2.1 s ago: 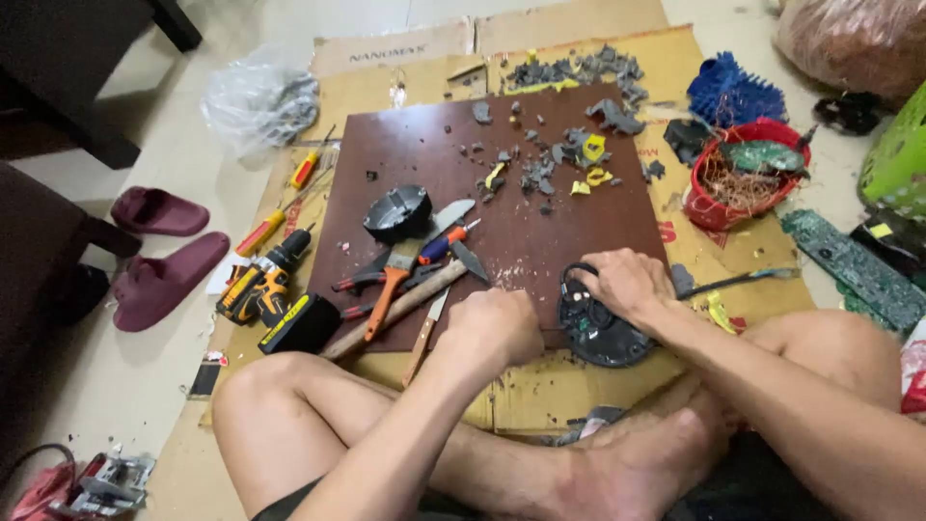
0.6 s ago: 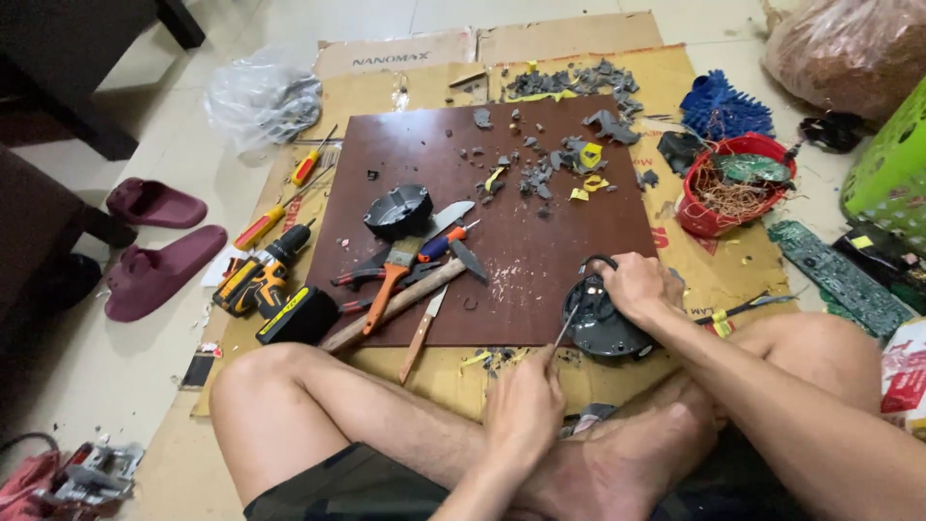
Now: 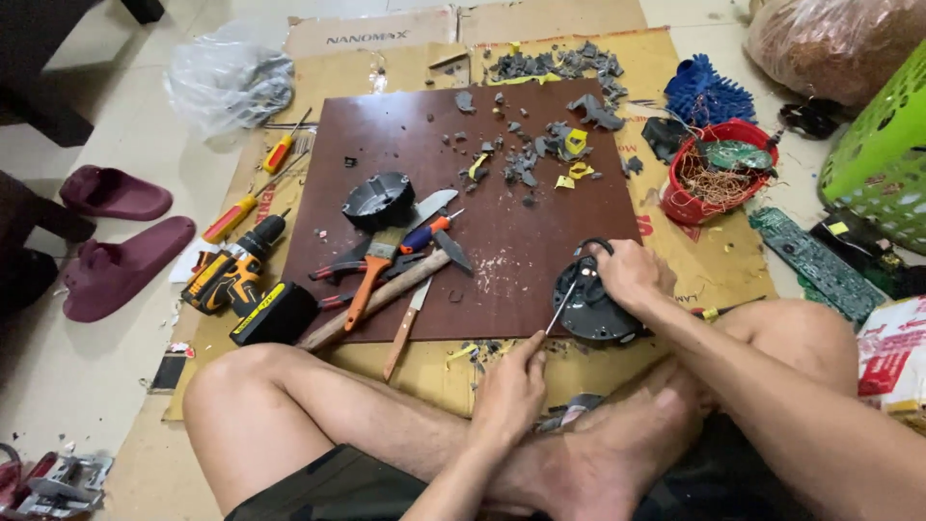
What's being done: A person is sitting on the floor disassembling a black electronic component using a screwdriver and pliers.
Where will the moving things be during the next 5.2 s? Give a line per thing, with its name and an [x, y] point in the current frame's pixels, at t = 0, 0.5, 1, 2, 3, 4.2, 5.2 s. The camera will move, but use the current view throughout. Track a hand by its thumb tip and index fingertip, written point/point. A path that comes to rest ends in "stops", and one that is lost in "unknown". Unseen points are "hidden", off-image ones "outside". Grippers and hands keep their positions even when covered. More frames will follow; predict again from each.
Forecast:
round black motor housing with cable: [598, 301] [599, 317] [595, 306] [594, 304] [588, 311] [592, 320] [585, 334]
blue-handled flat screwdriver: [551, 324] [541, 328] [547, 326] [560, 321] hidden [524, 333] [554, 358]
left hand: [540, 355]/[543, 336] [514, 358]/[515, 367] [535, 341]/[549, 352] [535, 348]/[550, 338] [522, 328]/[525, 336] [502, 337]/[514, 334] [539, 395]/[546, 407]
right hand: [596, 246]/[601, 261] [583, 270]/[605, 271] [569, 268]/[599, 250] [600, 254]/[609, 266] [581, 264]/[594, 271] [582, 275]/[589, 271] [568, 290]/[577, 285]

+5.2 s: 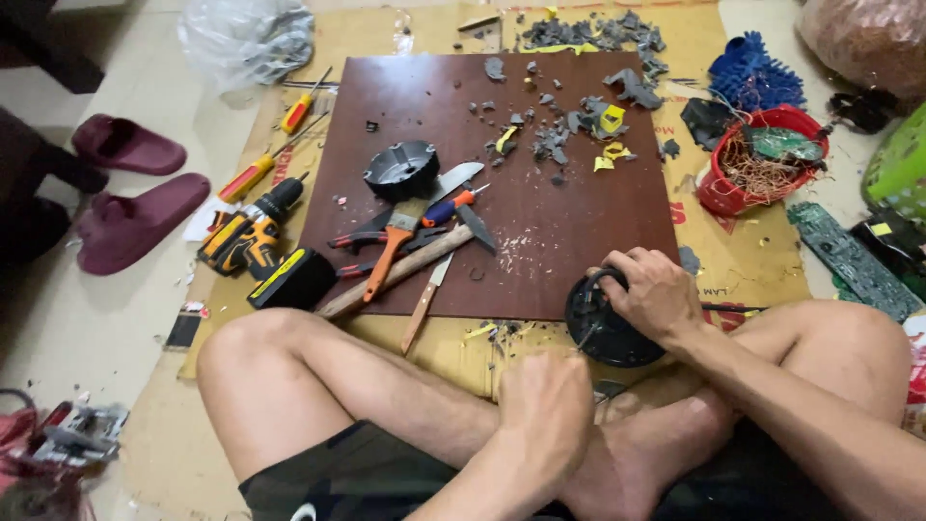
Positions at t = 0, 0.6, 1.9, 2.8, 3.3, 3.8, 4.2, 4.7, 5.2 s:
round black motor housing with cable: [612, 321] [614, 317] [613, 268] [611, 274] [610, 274] [608, 273] [611, 267] [608, 275] [604, 274]
blue-handled flat screwdriver: [582, 344] [581, 349] [573, 264] [573, 286] [571, 295] [584, 286] [594, 280] [593, 281] [565, 270]
left hand: [565, 380]/[571, 392] [555, 396]/[576, 371] [561, 295]/[568, 281] [555, 309]/[570, 304] [549, 311]/[565, 305] [563, 297]/[570, 304] [585, 312]/[583, 310] [583, 315]/[590, 310] [551, 294]/[561, 283]
right hand: [597, 275]/[607, 270] [609, 270]/[617, 265] [635, 230]/[657, 236] [638, 235]/[654, 242] [641, 231]/[645, 239] [642, 228]/[645, 238] [653, 231]/[660, 240] [643, 235]/[651, 247] [641, 237]/[650, 248]

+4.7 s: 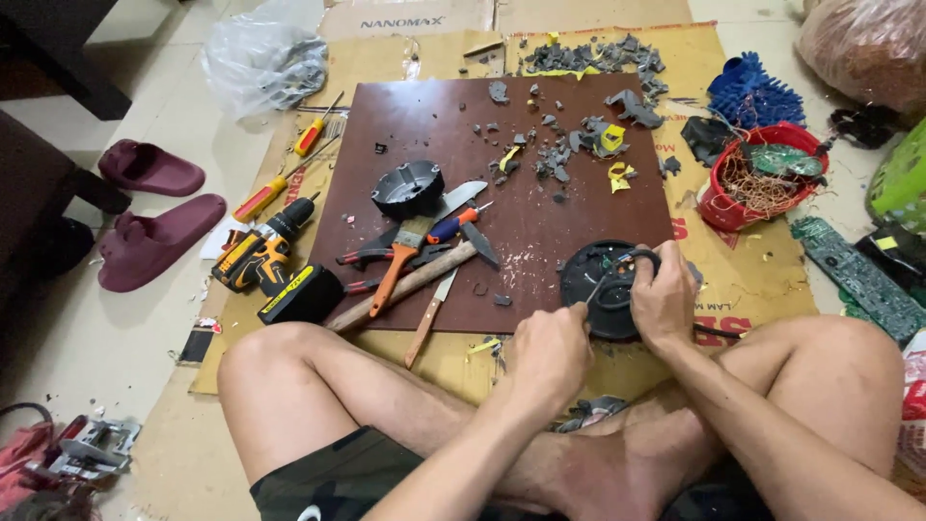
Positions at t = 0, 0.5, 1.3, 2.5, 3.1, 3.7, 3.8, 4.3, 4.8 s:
round black motor housing with cable: [608, 289] [604, 288] [603, 292] [630, 261] [623, 257] [634, 224] [636, 198] [611, 194] [647, 226]
blue-handled flat screwdriver: [590, 295] [562, 284] [571, 302] [517, 319] [526, 332] [526, 326] [522, 326] stops
left hand: [581, 329]/[588, 323] [548, 307]/[559, 297] [546, 350]/[558, 330] [509, 343]/[508, 327] [517, 355]/[516, 343] stops
right hand: [642, 250]/[650, 262] [639, 252]/[649, 263] [635, 253]/[645, 262] [668, 255]/[683, 265] [634, 224]/[645, 233] [647, 216]/[647, 222] [637, 210]/[687, 179] [614, 228]/[635, 183] [650, 239]/[649, 227]

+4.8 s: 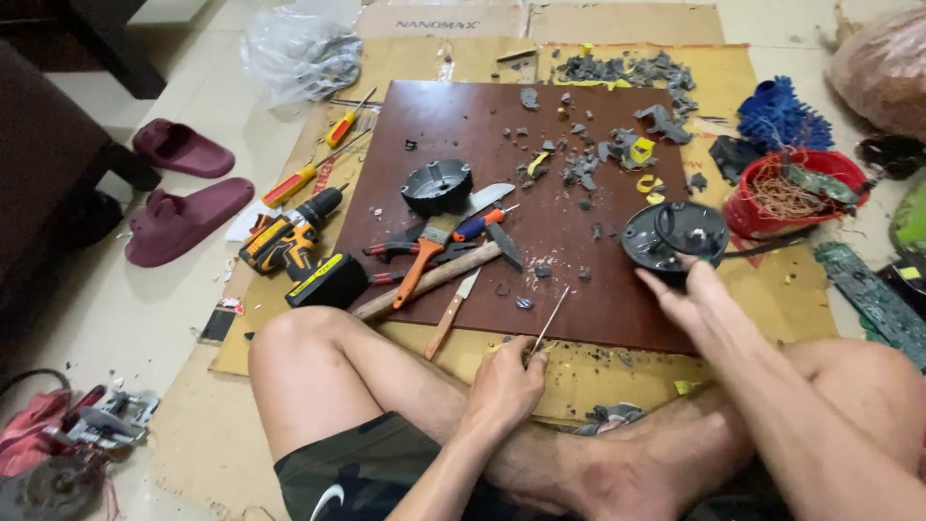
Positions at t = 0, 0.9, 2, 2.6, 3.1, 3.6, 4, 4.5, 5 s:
round black motor housing with cable: [674, 242] [648, 270] [650, 286] [644, 265] [640, 265] [644, 269] [640, 275] [641, 290] [637, 291]
blue-handled flat screwdriver: [543, 333] [634, 308] [654, 339] [587, 288] [622, 303] [612, 284] [591, 236] [632, 310] [589, 269]
left hand: [540, 354]/[534, 343] [618, 343]/[625, 325] [643, 360]/[643, 370] [567, 331]/[575, 306] [603, 340]/[609, 325] [605, 322]/[613, 301] [580, 265]/[584, 248] [603, 328]/[622, 310] [576, 284]/[581, 274]
right hand: [677, 255]/[676, 243] [696, 251]/[684, 267] [707, 270]/[697, 258] [671, 226]/[668, 253] [664, 230]/[671, 256] [660, 235]/[666, 264] [652, 240]/[665, 268] [649, 249]/[657, 278] [646, 252]/[652, 269]

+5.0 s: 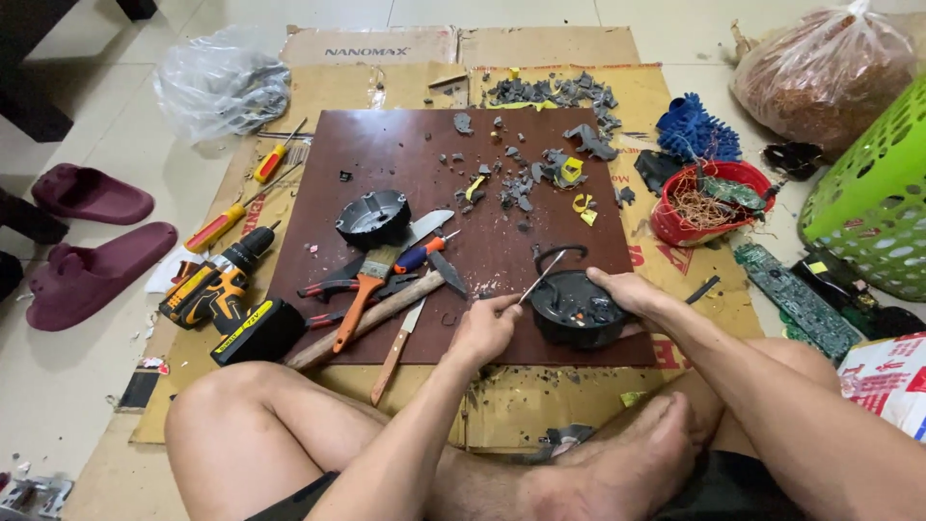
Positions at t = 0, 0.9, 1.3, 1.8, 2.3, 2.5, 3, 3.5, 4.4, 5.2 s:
round black motor housing with cable: [577, 307] [571, 306] [552, 299] [549, 299] [537, 292] [536, 291] [534, 285] [540, 289] [547, 294] [546, 297]
blue-handled flat screwdriver: [530, 289] [500, 318] [484, 303] [470, 308] [474, 319] stops
large yellow and red screwdriver: [227, 219] [227, 219] [227, 219] [227, 219] [227, 219] [227, 219] [227, 214] [247, 199] [494, 369] [494, 360]
left hand: [517, 307]/[521, 297] [503, 342]/[495, 333] [493, 335]/[473, 337] [485, 340]/[463, 338] [427, 263]/[426, 266] [269, 208]/[275, 220] [243, 235]/[199, 233] [240, 203]/[245, 215] [488, 383]/[485, 374] [491, 370]/[481, 376]
right hand: [581, 269]/[590, 283] [580, 270]/[594, 288] [558, 262]/[586, 283] [557, 261]/[586, 281] [541, 255]/[561, 270] [543, 247]/[559, 265] [542, 238]/[553, 262] [548, 245]/[561, 264] [563, 252]/[571, 267] [568, 258]/[569, 273]

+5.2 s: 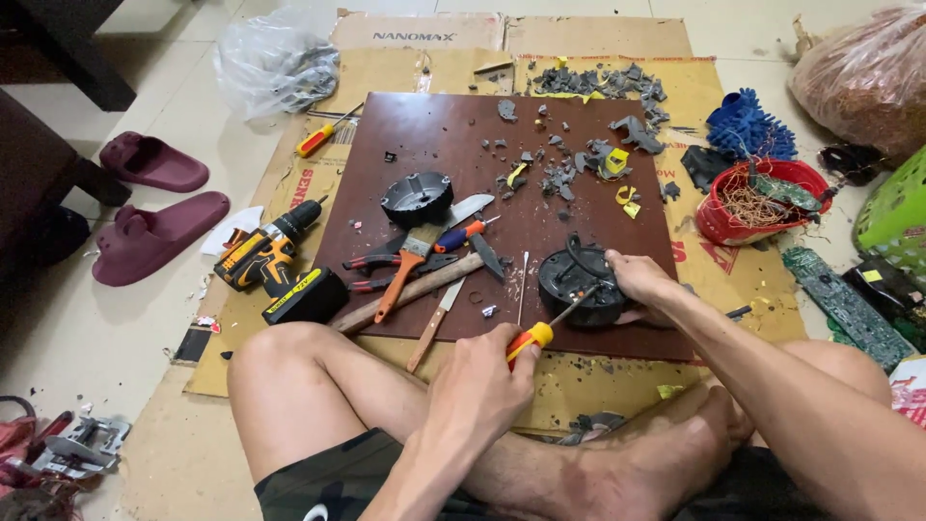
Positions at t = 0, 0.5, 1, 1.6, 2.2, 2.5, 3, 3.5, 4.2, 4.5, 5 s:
large yellow and red screwdriver: [535, 337] [538, 334] [535, 333] [532, 334] [530, 333] [528, 332] [529, 335] [542, 345] [530, 334] [534, 348] [523, 359]
left hand: [532, 346]/[521, 353] [534, 344]/[520, 354] [528, 342]/[521, 357] [532, 346]/[518, 345] [527, 343]/[515, 342] [523, 341]/[516, 333] [524, 345]/[521, 343] [543, 363]/[523, 359] [529, 349]/[505, 349] [560, 363]/[517, 350] [508, 343]/[527, 364]

